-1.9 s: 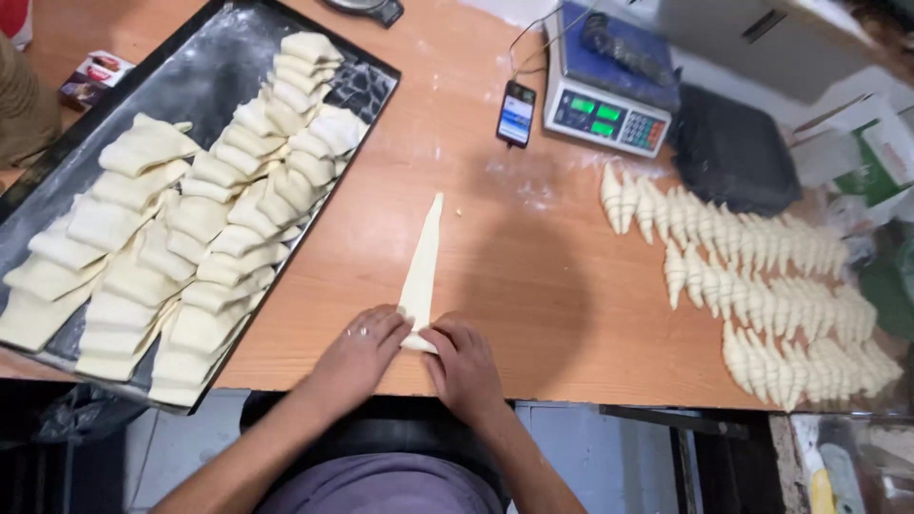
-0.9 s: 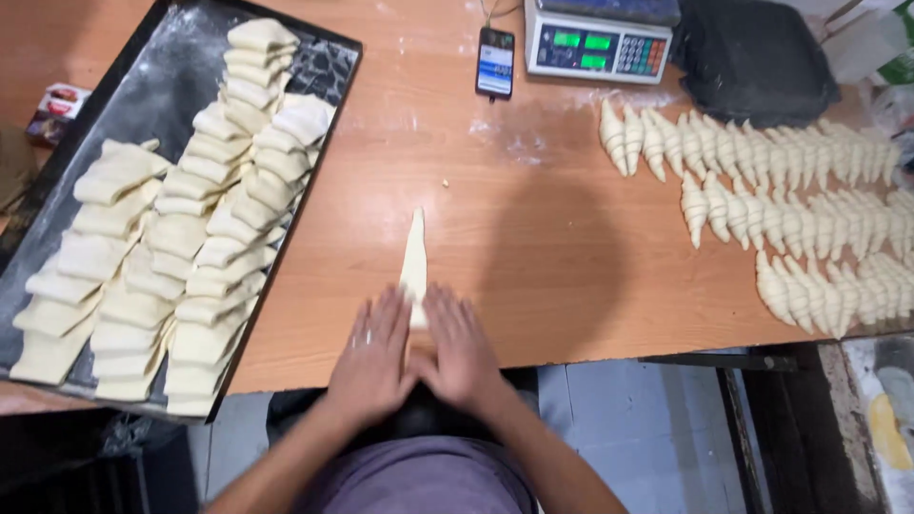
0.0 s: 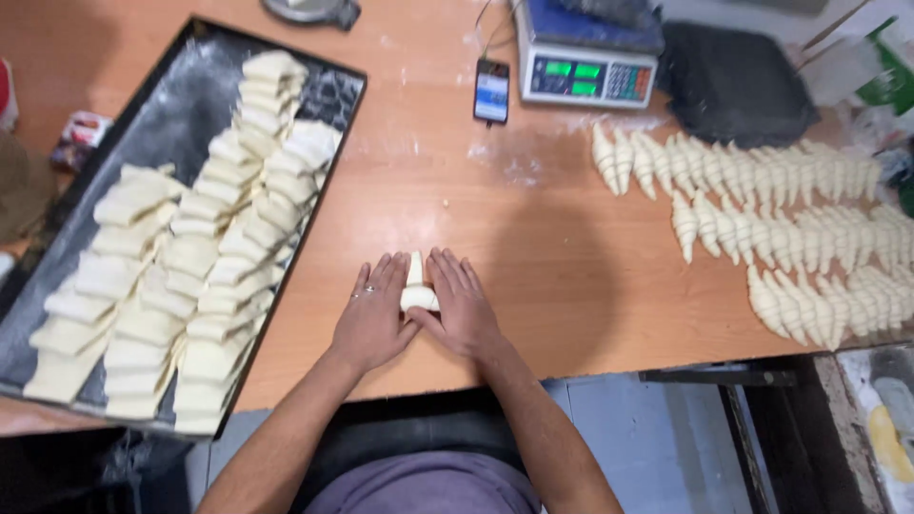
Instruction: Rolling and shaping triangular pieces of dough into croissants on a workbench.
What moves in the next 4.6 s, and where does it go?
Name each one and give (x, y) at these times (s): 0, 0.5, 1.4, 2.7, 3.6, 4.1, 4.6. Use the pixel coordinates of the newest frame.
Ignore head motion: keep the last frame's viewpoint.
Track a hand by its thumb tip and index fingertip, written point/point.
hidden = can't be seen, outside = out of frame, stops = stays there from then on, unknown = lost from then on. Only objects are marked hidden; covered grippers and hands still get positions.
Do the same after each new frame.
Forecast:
croissant dough piece: (418, 297) (416, 329) (408, 352) (644, 195) (644, 237) stops
croissant dough piece: (273, 64) (273, 64) (273, 64) (273, 64) (204, 24) (296, 211) (382, 316)
left hand: (417, 314)/(397, 258) (414, 369)/(404, 329) (453, 377)/(438, 316) (370, 226)/(368, 218) (388, 205)/(388, 204) (321, 225)/(364, 209) (368, 294)/(400, 283)
right hand: (413, 313)/(435, 261) (418, 373)/(429, 323) (434, 270)/(457, 264) (614, 194)/(625, 177) (255, 38)/(263, 16) (369, 214)/(358, 178) (444, 283)/(445, 275)

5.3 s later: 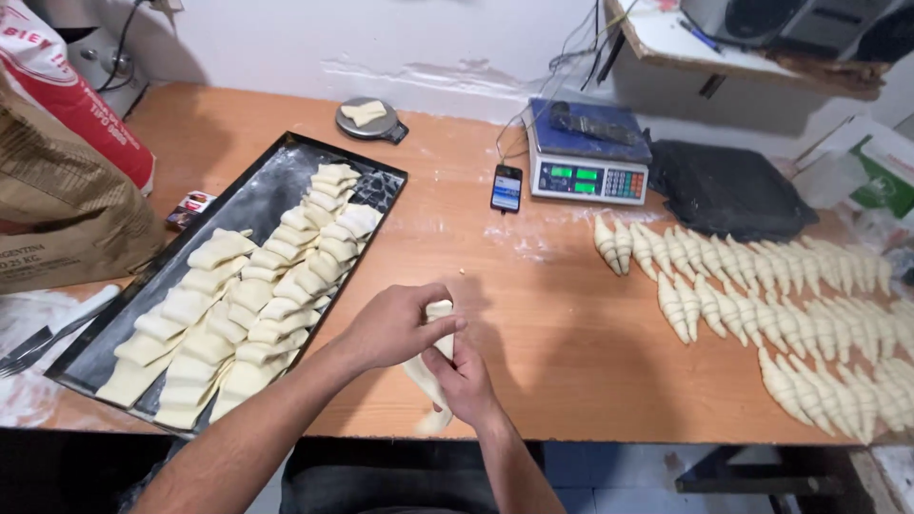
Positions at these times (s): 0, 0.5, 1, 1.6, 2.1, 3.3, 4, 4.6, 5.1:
croissant dough piece: (433, 357) (390, 295) (428, 296) (482, 306) (427, 233) (402, 301) (401, 320) (405, 371) (408, 328)
left hand: (461, 324)/(448, 310) (339, 208)/(318, 206) (424, 278)/(428, 258) (471, 254)/(482, 205) (415, 264)/(431, 243) (409, 406)/(401, 355) (395, 409)/(397, 362) (404, 395)/(402, 369) (417, 352)/(395, 296)
right hand: (430, 350)/(420, 356) (535, 389)/(515, 403) (434, 348)/(475, 290) (508, 254)/(495, 230) (451, 261)/(449, 247) (401, 415)/(414, 352) (407, 411)/(416, 362) (423, 385)/(424, 359) (410, 342)/(426, 293)

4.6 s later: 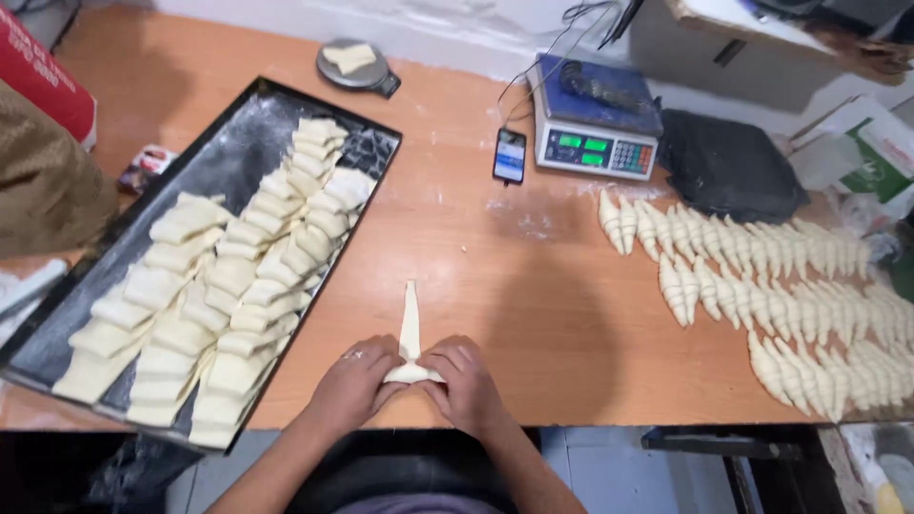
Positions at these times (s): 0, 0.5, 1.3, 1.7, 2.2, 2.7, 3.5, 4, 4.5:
croissant dough piece: (410, 368) (412, 325) (409, 333) (414, 360) (411, 388) (406, 365) (628, 307) (749, 371) (749, 371)
croissant dough piece: (320, 131) (320, 131) (320, 131) (320, 131) (320, 131) (320, 131) (320, 131) (320, 131) (284, 128)
left hand: (403, 386)/(400, 359) (416, 343)/(394, 284) (410, 351)/(401, 296) (411, 397)/(404, 342) (390, 401)/(400, 374) (459, 360)/(434, 312) (473, 304)/(463, 273) (458, 291)/(456, 279) (400, 232)/(398, 225)
right hand: (423, 377)/(424, 350) (409, 333)/(427, 282) (404, 342)/(421, 291) (416, 385)/(424, 336) (421, 402)/(422, 375) (465, 333)/(484, 334) (610, 317)/(638, 301) (572, 251)/(579, 233) (293, 163)/(282, 147)

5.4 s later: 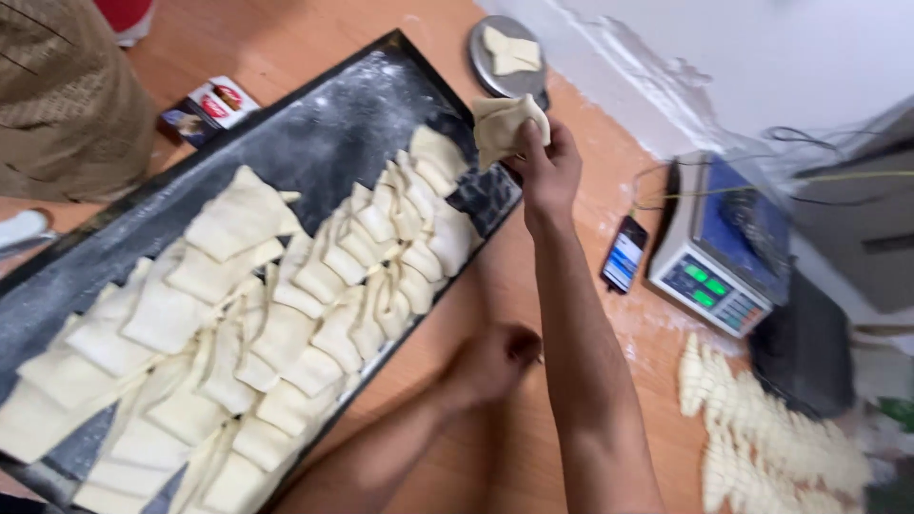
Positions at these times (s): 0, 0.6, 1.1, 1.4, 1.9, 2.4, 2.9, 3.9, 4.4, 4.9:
croissant dough piece: (507, 128) outside (487, 513) outside outside outside outside (537, 484) (499, 510) (521, 500)
left hand: (535, 350)/(538, 347) (455, 466)/(500, 468) (453, 497)/(471, 486) outside (500, 480)/(458, 455) outside/(539, 490) outside outside/(472, 496) outside/(471, 512) (478, 501)/(500, 438)
right hand: (530, 124)/(526, 120) outside (600, 493)/(592, 484) outside/(483, 505) outside outside outside outside outside/(478, 510) (477, 504)/(523, 457)

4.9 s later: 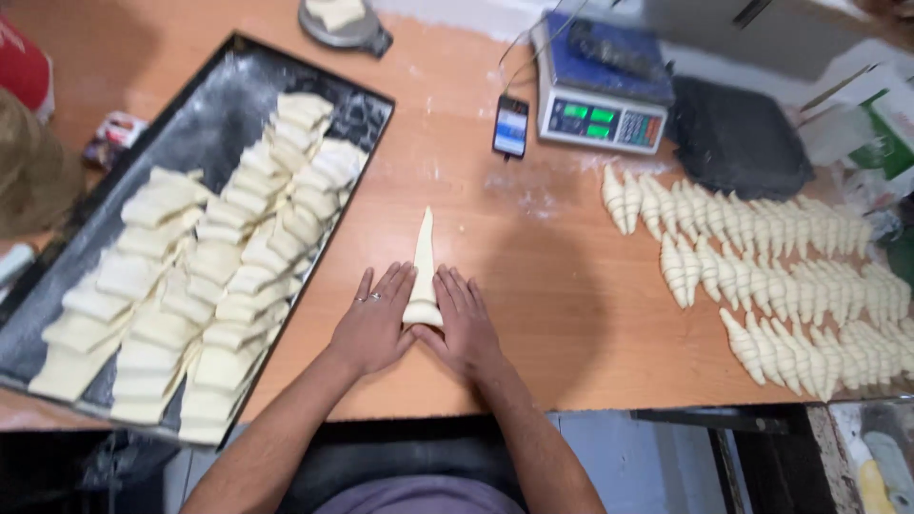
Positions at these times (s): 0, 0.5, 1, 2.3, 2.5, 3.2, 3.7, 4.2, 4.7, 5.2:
croissant dough piece: (423, 297) (418, 323) (412, 339) (420, 294) (412, 332) (413, 305) (484, 300) (586, 163) (588, 187) (588, 187)
croissant dough piece: (304, 109) (304, 109) (304, 109) (304, 109) (304, 109) (304, 109) (304, 109) (304, 109) (251, 94) (322, 95)
left hand: (417, 331)/(410, 273) (404, 399)/(406, 349) (406, 357)/(405, 330) (415, 320)/(407, 261) (400, 344)/(406, 317) (465, 266)/(430, 235) (486, 287)/(471, 266) (426, 227)/(422, 224) (453, 250)/(453, 251) (407, 203)/(425, 207)
right hand: (415, 333)/(437, 280) (419, 396)/(428, 349) (421, 358)/(427, 330) (412, 319)/(436, 263) (422, 354)/(425, 322) (487, 339)/(501, 343) (500, 299)/(484, 285) (573, 165)/(598, 140) (279, 130)/(262, 118) (348, 81)/(355, 52)

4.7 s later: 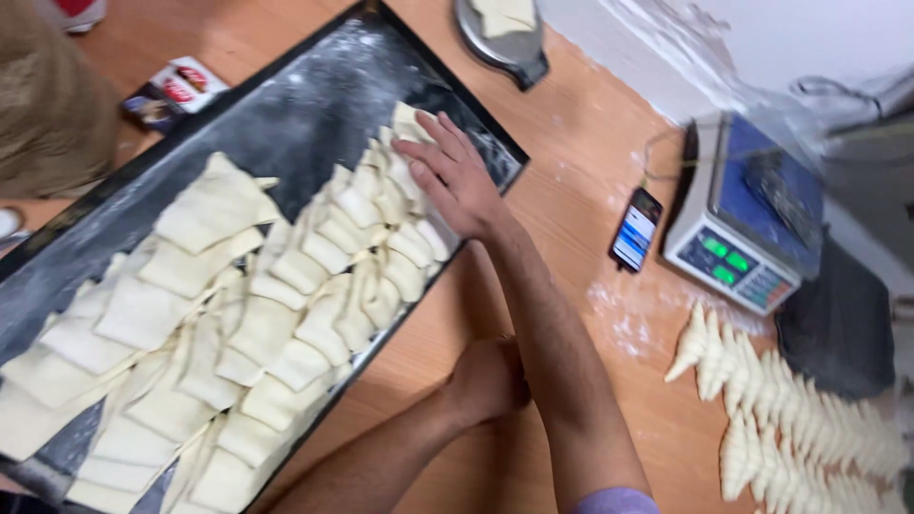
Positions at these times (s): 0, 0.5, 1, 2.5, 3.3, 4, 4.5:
croissant dough piece: (414, 126) (502, 182) (502, 496) outside outside (514, 474) (481, 503)
left hand: (532, 374)/(529, 369) (511, 305)/(526, 313) (452, 443)/(499, 447) outside outside (466, 493)/(491, 428) outside/(448, 490)
right hand: (417, 168)/(404, 143) (541, 173)/(564, 139) outside/(461, 508) outside outside (459, 489)/(511, 447) outside/(460, 513)

